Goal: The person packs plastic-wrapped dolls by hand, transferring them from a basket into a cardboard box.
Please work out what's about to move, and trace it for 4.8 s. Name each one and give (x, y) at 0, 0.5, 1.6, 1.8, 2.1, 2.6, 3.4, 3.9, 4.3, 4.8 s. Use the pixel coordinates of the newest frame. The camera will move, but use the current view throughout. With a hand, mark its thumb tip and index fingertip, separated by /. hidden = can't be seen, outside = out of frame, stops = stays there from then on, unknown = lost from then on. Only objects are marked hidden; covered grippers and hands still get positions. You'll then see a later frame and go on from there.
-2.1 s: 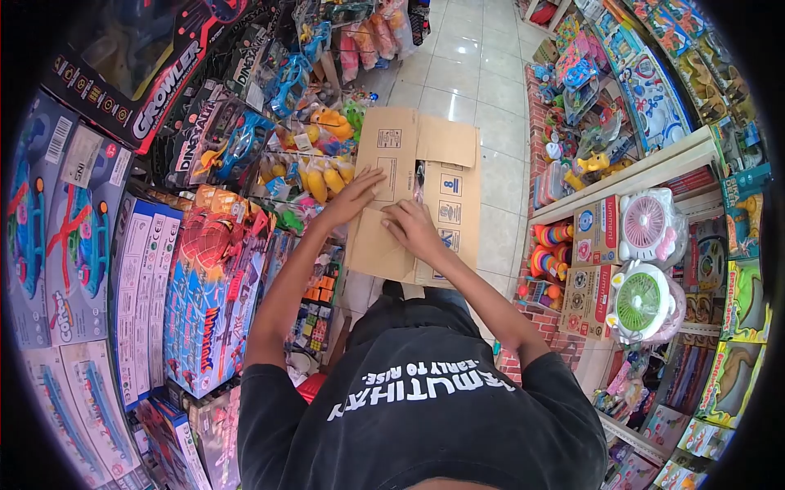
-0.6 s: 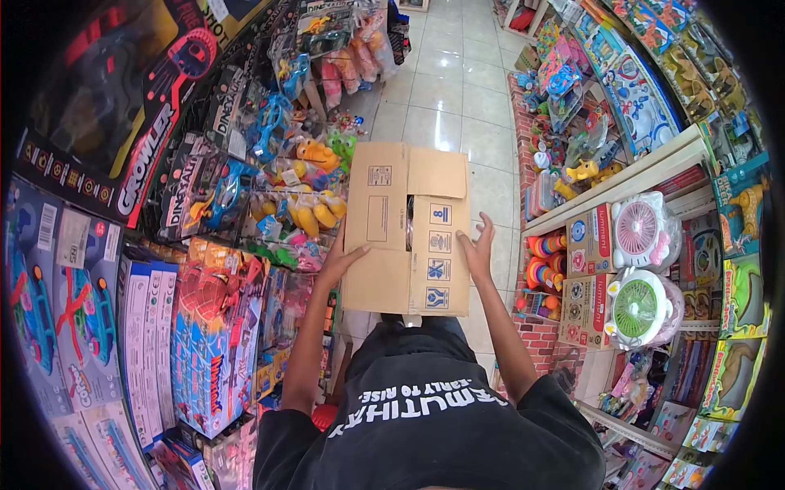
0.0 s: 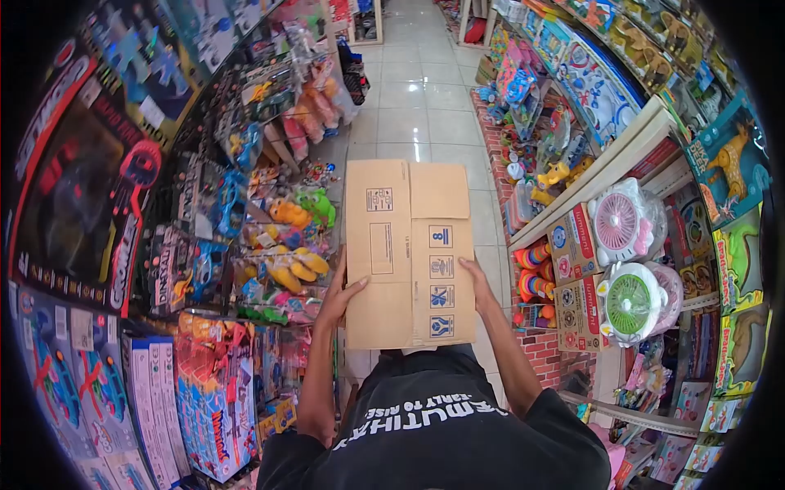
closed printed cardboard box: (408, 254) (486, 206) (471, 104) (467, 84) (465, 62) (454, 66) (455, 91) stops
left hand: (367, 282)/(350, 249) (476, 214)/(449, 182) (458, 78)/(446, 70) (455, 59)/(445, 53) (454, 41)/(444, 39) (443, 51)/(437, 51) (449, 86)/(443, 85) (437, 78)/(436, 81) (426, 71)/(427, 74) (459, 94)/(462, 97)
right hand: (463, 258)/(449, 257) (540, 209)/(530, 206) (503, 94)/(505, 97) (495, 74)/(501, 76) (491, 53)/(494, 55) (470, 61)/(476, 61) (465, 100)/(469, 98) (468, 103)/(471, 107) (468, 96)/(468, 99) (484, 118)/(483, 122)

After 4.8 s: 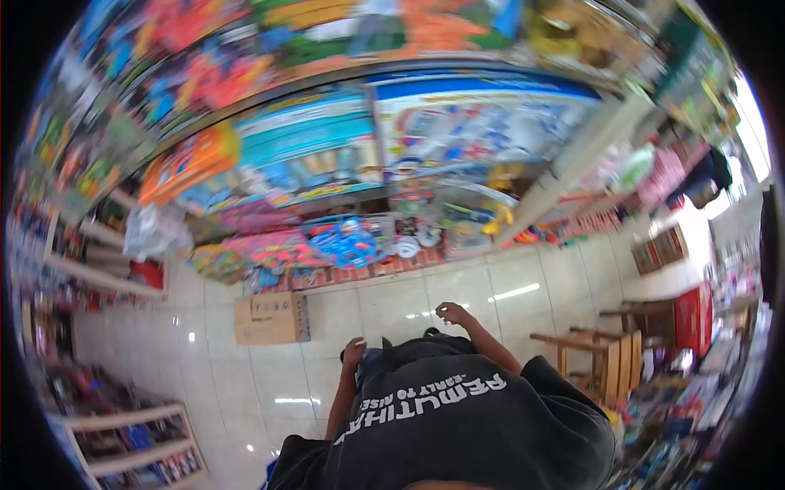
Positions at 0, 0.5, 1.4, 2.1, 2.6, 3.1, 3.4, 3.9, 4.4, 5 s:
left hand: (366, 344)/(364, 338) (402, 313)/(400, 308) (462, 307)/(455, 306) (542, 351)/(537, 354) (567, 341)/(561, 344) (605, 317)/(600, 321) (611, 312)/(606, 316) (627, 319)/(622, 323) (632, 299)/(627, 303) (646, 291)/(643, 295)
right hand: (436, 311)/(436, 311) (474, 303)/(473, 307) (485, 254)/(484, 255) (513, 293)/(510, 292) (543, 295)/(539, 293) (572, 286)/(567, 285) (578, 293)/(573, 291) (608, 301)/(604, 301) (613, 275)/(609, 274) (621, 274)/(617, 275)

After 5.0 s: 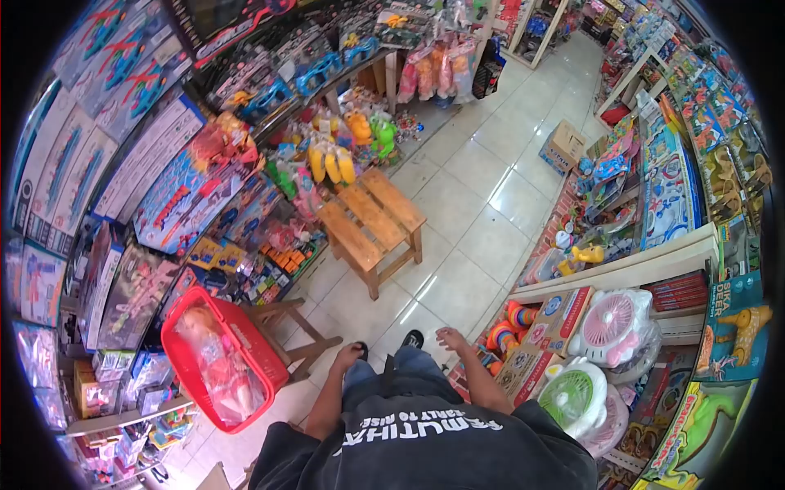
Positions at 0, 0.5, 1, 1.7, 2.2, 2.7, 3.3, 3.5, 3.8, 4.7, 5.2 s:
left hand: (363, 352)/(361, 347) (343, 371)/(343, 363) (335, 386)/(336, 377) (311, 417)/(311, 408) (265, 413)/(263, 405) (203, 405)/(208, 402) (220, 420)/(219, 420) (231, 424)/(229, 424) (236, 420)/(232, 424) (251, 407)/(244, 418) (256, 409)/(249, 419)
right hand: (436, 332)/(435, 333) (400, 350)/(400, 350) (393, 377)/(392, 376) (380, 414)/(381, 414) (318, 384)/(316, 380) (230, 334)/(237, 326) (213, 315)/(214, 300) (211, 317)/(210, 295) (213, 317)/(200, 294) (210, 323)/(200, 295) (215, 317)/(210, 304)

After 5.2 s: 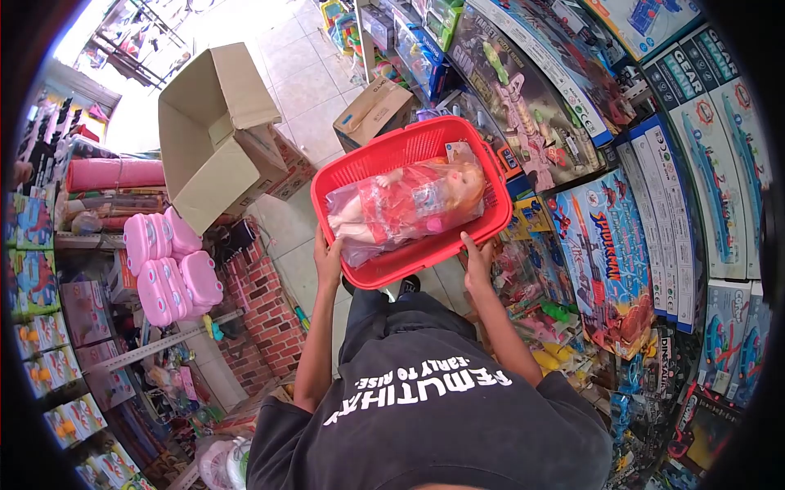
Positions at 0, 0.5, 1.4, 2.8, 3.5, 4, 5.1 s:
red plastic basket with wrapped dolls: (411, 202) (382, 160) (358, 80) (366, 90) stops
left hand: (339, 239)/(328, 217) (309, 199)/(299, 183) (311, 111)/(304, 108) (331, 213)/(333, 216) (329, 244)/(329, 245) (323, 238)/(323, 238) (299, 317)/(298, 313)
right hand: (466, 236)/(482, 225) (438, 191)/(448, 183) (369, 98)/(394, 82) (371, 284)/(368, 287) (359, 325)/(357, 325) (375, 297)/(375, 297) (359, 329)/(359, 329)

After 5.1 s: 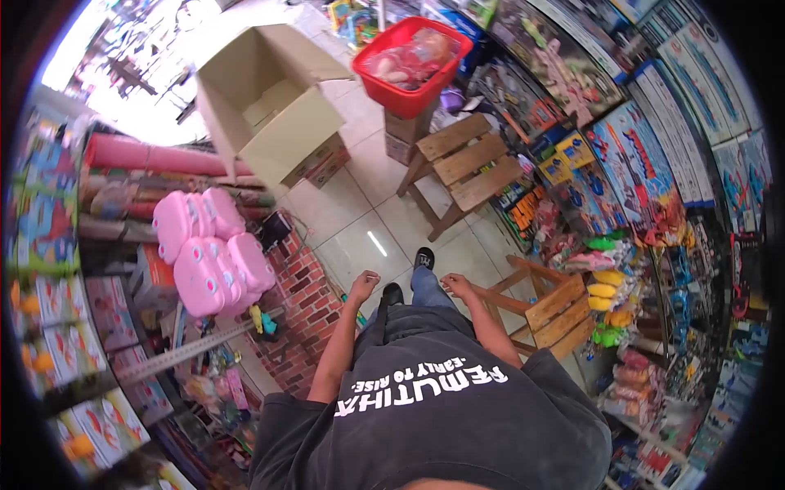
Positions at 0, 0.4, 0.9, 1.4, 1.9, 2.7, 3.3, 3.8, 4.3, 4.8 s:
left hand: (377, 278)/(374, 276) (358, 327)/(355, 326) (375, 343)/(372, 341) (417, 360)/(416, 357) (453, 356)/(451, 351) (523, 376)/(522, 372) (521, 369)/(520, 365) (506, 360)/(505, 355) (459, 306)/(459, 303) (405, 249)/(406, 246)
right hand: (442, 279)/(440, 281) (428, 299)/(426, 300) (450, 333)/(449, 334) (493, 372)/(490, 371) (487, 409)/(483, 407) (501, 426)/(495, 423) (504, 407)/(501, 402) (472, 401)/(469, 396) (418, 374)/(415, 368) (418, 327)/(415, 323)

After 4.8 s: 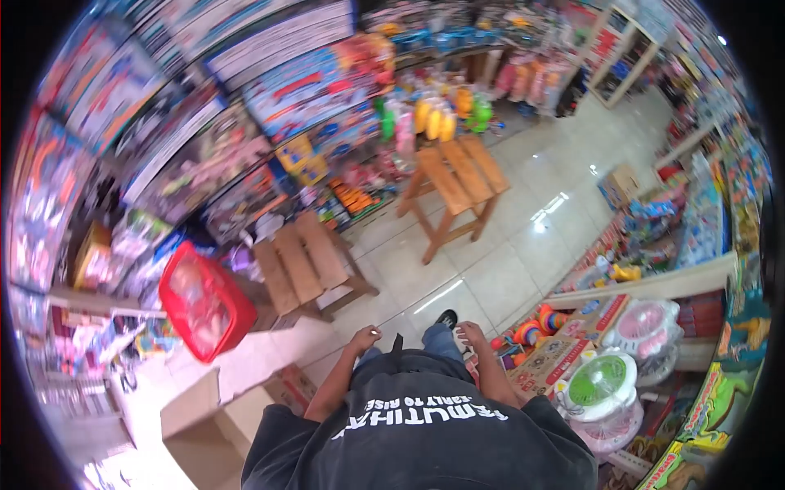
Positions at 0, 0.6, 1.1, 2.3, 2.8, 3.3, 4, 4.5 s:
large open empty cardboard box: (215, 435) (215, 435) (215, 435) (215, 473) (184, 455) (198, 382) (365, 283) (473, 214)
left hand: (381, 335)/(378, 333) (314, 365)/(312, 361) (250, 450)/(240, 448) outside outside outside/(226, 471) (309, 432)/(276, 391) (355, 323)/(341, 274)
right hand: (457, 324)/(454, 327) (352, 327)/(352, 328) (248, 384)/(244, 380) (230, 444)/(210, 427) (206, 466)/(171, 424) (251, 425)/(245, 368) (499, 277)/(526, 222) (568, 242)/(573, 225)

